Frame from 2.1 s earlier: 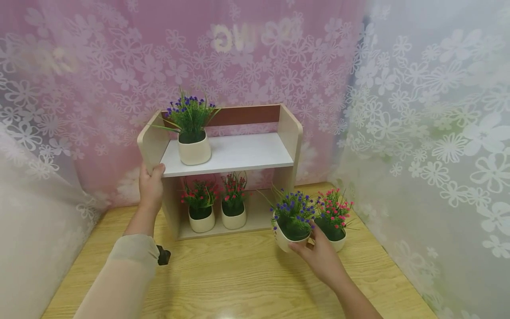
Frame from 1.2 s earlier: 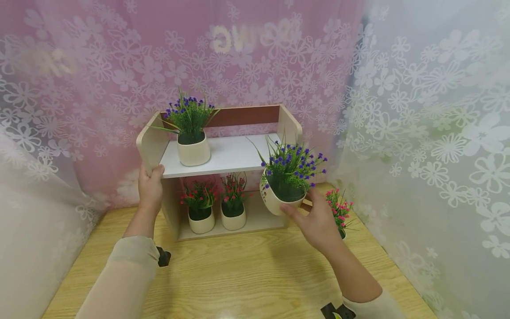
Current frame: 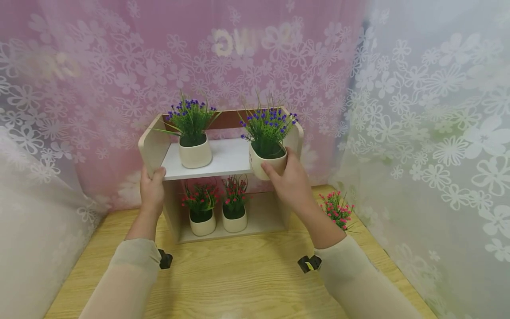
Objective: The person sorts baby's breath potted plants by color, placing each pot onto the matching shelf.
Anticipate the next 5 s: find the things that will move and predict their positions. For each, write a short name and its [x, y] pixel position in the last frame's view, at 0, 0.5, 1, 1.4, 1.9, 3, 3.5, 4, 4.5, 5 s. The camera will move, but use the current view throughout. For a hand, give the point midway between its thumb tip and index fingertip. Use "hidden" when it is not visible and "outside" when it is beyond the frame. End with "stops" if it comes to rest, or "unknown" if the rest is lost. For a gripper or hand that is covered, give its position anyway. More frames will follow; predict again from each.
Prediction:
purple flowers in cream pot: [268, 147] [264, 140] [262, 136] [261, 133] stops
right hand: [281, 154] [274, 147] [272, 143] [271, 141] [272, 142] [284, 152] [296, 168] [318, 186] [346, 201] [367, 213]

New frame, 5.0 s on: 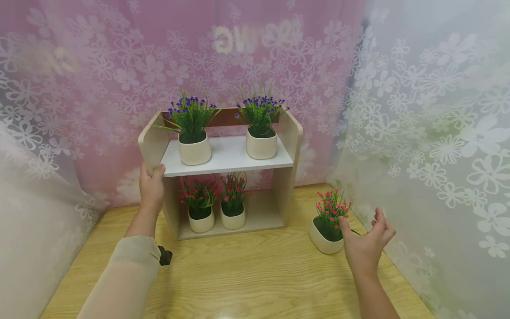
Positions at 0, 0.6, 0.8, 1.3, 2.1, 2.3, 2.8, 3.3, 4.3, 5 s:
red flowers in cream pot: [329, 224] [329, 224] [329, 224] [329, 224] [329, 224] [328, 224] [325, 218] [304, 219] [271, 219] [266, 210]
right hand: [365, 211] [394, 229] [376, 231] [343, 234] [338, 233] [338, 233] [332, 227] [313, 226] [279, 226] [275, 218]

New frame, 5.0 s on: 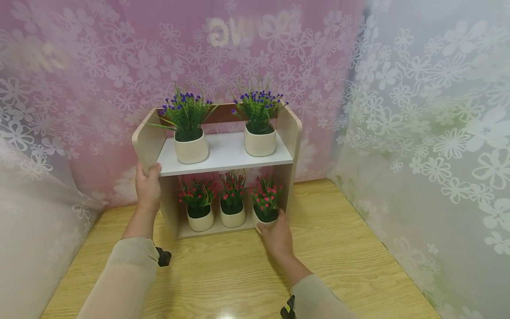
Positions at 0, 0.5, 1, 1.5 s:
red flowers in cream pot: [265, 208] [265, 201] [264, 197] [263, 196]
right hand: [275, 216] [273, 209] [272, 204] [271, 203]

